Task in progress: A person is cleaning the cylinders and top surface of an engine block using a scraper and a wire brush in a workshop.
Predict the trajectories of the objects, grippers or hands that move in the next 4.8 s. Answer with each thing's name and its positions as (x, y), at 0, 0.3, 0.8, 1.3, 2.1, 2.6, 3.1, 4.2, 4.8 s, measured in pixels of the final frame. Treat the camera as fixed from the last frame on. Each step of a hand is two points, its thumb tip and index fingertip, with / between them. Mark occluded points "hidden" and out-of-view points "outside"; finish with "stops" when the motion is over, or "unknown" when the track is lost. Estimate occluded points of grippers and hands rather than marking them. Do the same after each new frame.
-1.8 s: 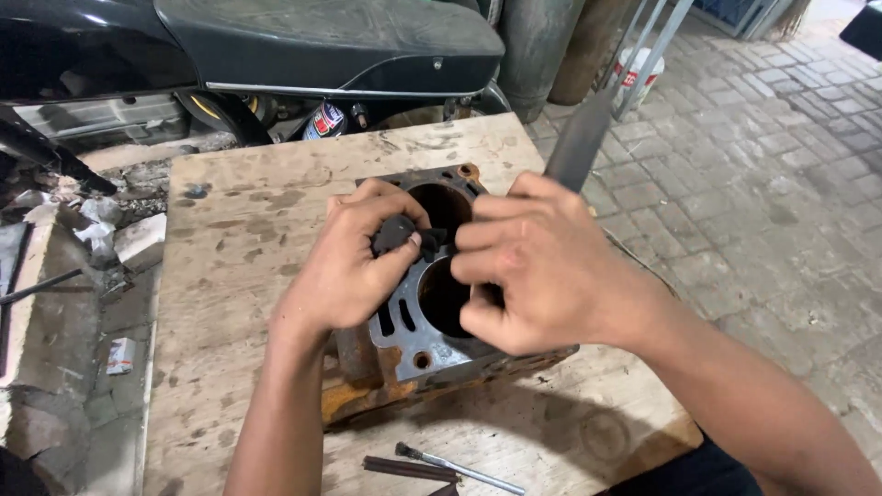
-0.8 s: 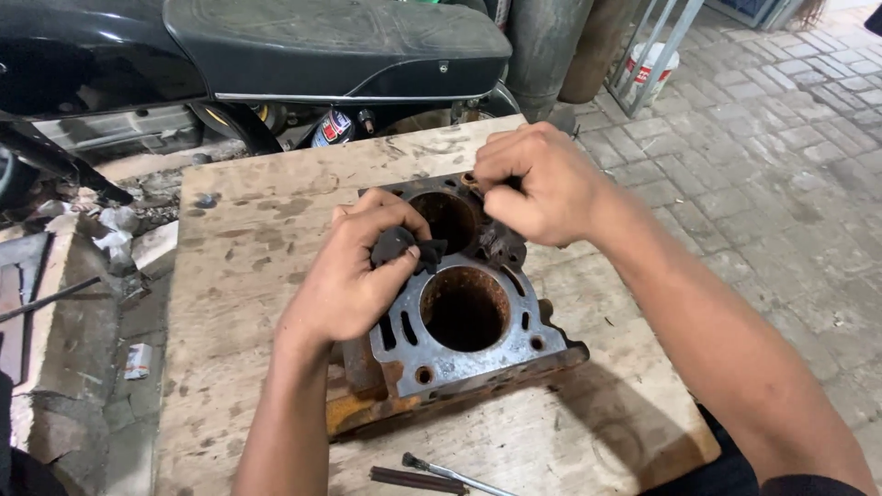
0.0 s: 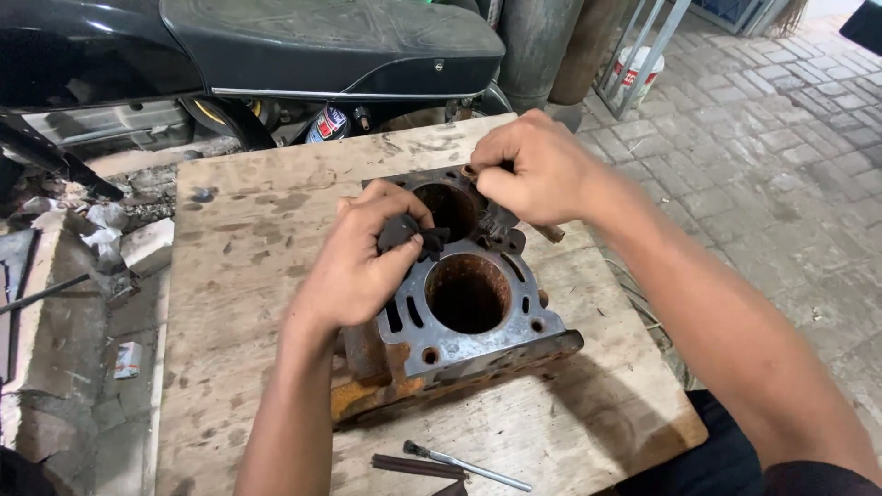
wire brush with dark handle: (521, 176) (508, 206) (504, 161) (432, 194) (418, 196) (373, 278) (379, 295) (364, 261) (383, 255)
black rag: (405, 234) (402, 242) (369, 221) (346, 203) (344, 210) (348, 206) (350, 208) (346, 214) (342, 216)
left hand: (415, 252)/(426, 232) (412, 250)/(429, 245) (382, 220)/(406, 211) (361, 216)/(369, 186) (361, 217)/(375, 184) (373, 213)/(376, 184) (356, 226)/(376, 187) (377, 225)/(382, 193) (375, 242)/(384, 196)
right hand: (497, 180)/(510, 185) (482, 228)/(461, 242) (462, 182)/(474, 191) (395, 235)/(420, 237) (386, 225)/(414, 230) (347, 373)/(358, 368) (368, 389)/(393, 378) (345, 368)/(364, 364) (363, 308)/(314, 332)

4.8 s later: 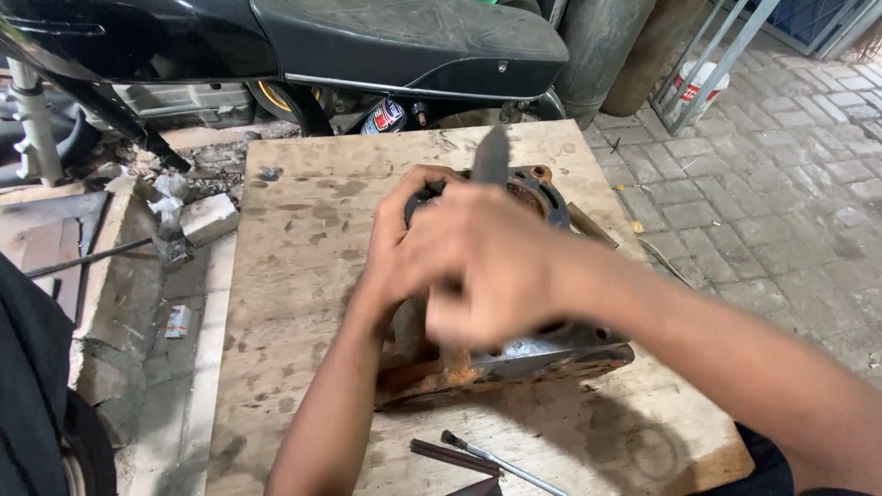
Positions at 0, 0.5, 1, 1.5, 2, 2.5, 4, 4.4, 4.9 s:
wire brush with dark handle: (466, 241) (483, 209) (471, 231) (467, 305) (464, 319) (470, 279) (539, 193) (689, 416) (761, 429)
black rag: (419, 201) (416, 201) (414, 202) (426, 200) (425, 205) (424, 212) (427, 203) (446, 214) (521, 419)
left hand: (449, 229)/(459, 186) (440, 222)/(462, 179) (451, 228)/(460, 183) (434, 208)/(458, 186) (436, 204)/(459, 194) (435, 214)/(460, 200) (440, 205)/(465, 192) (471, 200)/(488, 158) (565, 422)/(537, 316)
right hand: (442, 290)/(392, 307) (442, 254)/(421, 263) (443, 278)/(396, 299) (445, 378)/(480, 376) (444, 414)/(463, 411) (441, 344)/(446, 355) (487, 218)/(510, 237) outside/(725, 485) (768, 478)/(767, 477)

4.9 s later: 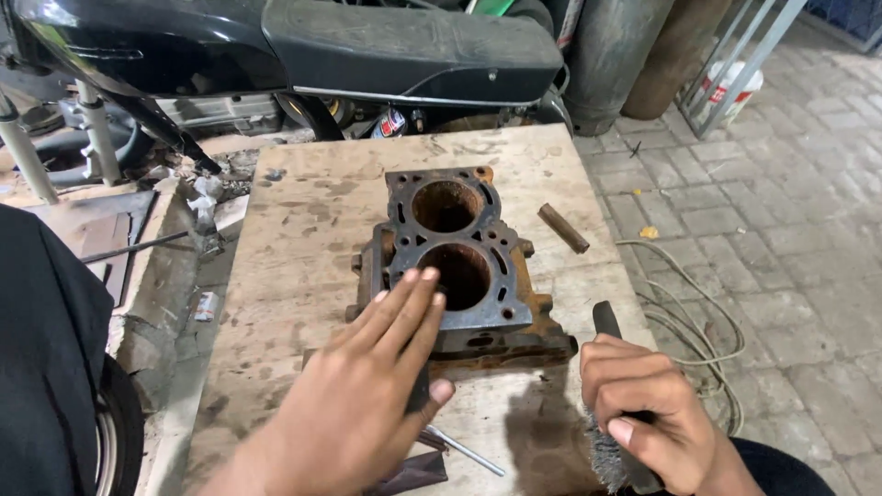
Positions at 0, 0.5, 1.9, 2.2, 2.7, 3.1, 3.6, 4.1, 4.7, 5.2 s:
wire brush with dark handle: (620, 400) (624, 422) (614, 407) (617, 407) (610, 412) (619, 411) (626, 420) (625, 413) (625, 408) (611, 411)
black rag: (411, 379) (403, 327) (420, 329) (430, 362) (522, 357) (411, 309) (516, 349) (469, 286) (498, 314) (499, 282)
left hand: (449, 384)/(436, 294) (447, 322)/(429, 246) (439, 272)/(404, 211) (460, 360)/(462, 293) (568, 340)/(556, 261) (433, 340)/(403, 270) (544, 262)/(527, 241) (542, 228)/(498, 184) (476, 369)/(493, 305) (515, 288)/(491, 234)
right hand: (613, 440)/(623, 442) (617, 459)/(620, 464) (596, 438)/(608, 440) (599, 433)/(610, 440) (604, 431)/(608, 444) (610, 432)/(613, 443) (623, 438)/(622, 450) (616, 430)/(618, 445) (612, 426)/(623, 439) (599, 427)/(605, 436)

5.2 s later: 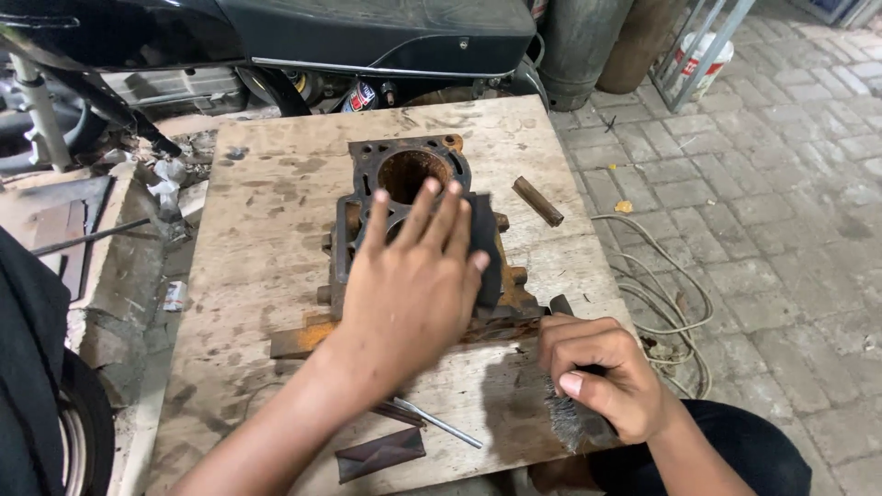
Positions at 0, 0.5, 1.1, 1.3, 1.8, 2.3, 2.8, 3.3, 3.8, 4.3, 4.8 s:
wire brush with dark handle: (580, 376) (586, 376) (583, 369) (579, 366) (583, 358) (589, 356) (578, 354) (576, 319) (483, 162) (450, 172) (457, 180)
black rag: (469, 251) (441, 242) (428, 231) (453, 223) (411, 188) (398, 219) (405, 213) (361, 250) (352, 257) stops
left hand: (484, 256)/(460, 202) (463, 234)/(445, 215) (425, 201)/(426, 177) (460, 230)/(460, 208) (383, 131)/(386, 129) (399, 207)/(386, 197) (413, 206)/(403, 197) (342, 243)/(351, 225) (329, 237)/(358, 247) (321, 245)/(359, 245) (353, 246)/(360, 253)
right hand: (568, 392)/(574, 401) (569, 391)/(580, 400) (564, 385)/(579, 395) (559, 383)/(577, 392) (560, 374)/(576, 383) (570, 372)/(583, 385) (557, 372)/(571, 379) (550, 310)/(564, 337) (421, 157)/(444, 183) (383, 209)/(412, 215) (404, 213)/(426, 220)

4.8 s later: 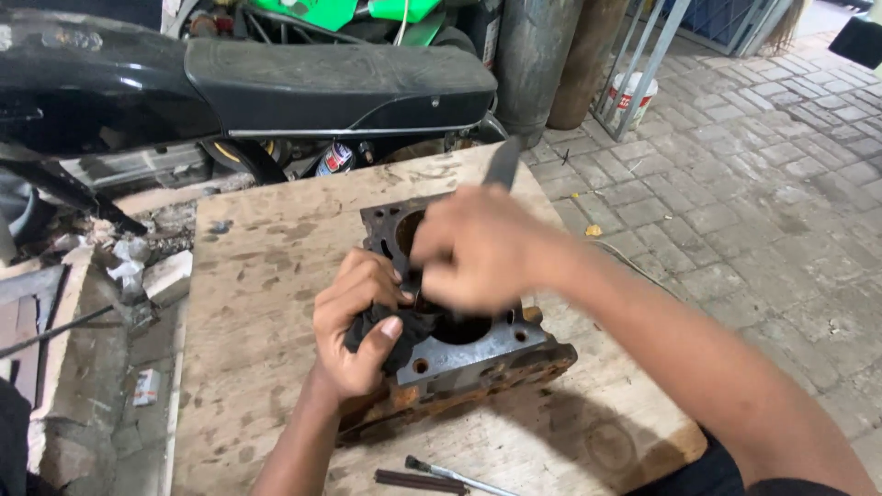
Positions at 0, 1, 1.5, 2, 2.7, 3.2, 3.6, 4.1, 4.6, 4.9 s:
wire brush with dark handle: (480, 234) (504, 214) (500, 237) (517, 195) (518, 203) (502, 215) (506, 221) (501, 236) (517, 208) (531, 208)
left hand: (398, 320)/(396, 324) (391, 314)/(390, 318) (392, 316)/(389, 318) (392, 312)/(391, 317) (391, 314)/(393, 319) (375, 324)/(386, 318) (379, 330)/(389, 324) (383, 327)/(390, 322) (381, 311)/(393, 321) (386, 322)/(391, 318)
right hand: (431, 274)/(453, 277) (454, 244)/(477, 252) (458, 268)/(468, 276) (467, 211)/(483, 228) (467, 222)/(473, 239) (465, 246)/(491, 250) (473, 259)/(485, 262) (466, 272)/(490, 268) (472, 209)/(479, 222) (500, 212)/(523, 220)

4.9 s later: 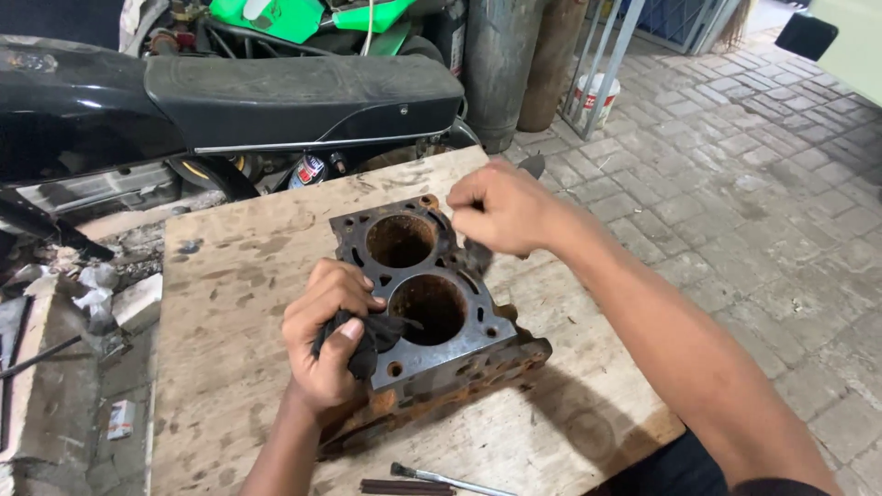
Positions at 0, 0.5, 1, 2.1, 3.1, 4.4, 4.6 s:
wire brush with dark handle: (499, 214) (500, 202) (490, 242) (483, 206) (466, 220) (470, 229) (480, 214)
right hand: (470, 219)/(492, 226) (475, 210)/(495, 207) (461, 246)/(484, 256) (444, 218)/(451, 230) (436, 246)/(423, 247) (444, 263)/(466, 261) (450, 244)/(475, 246)

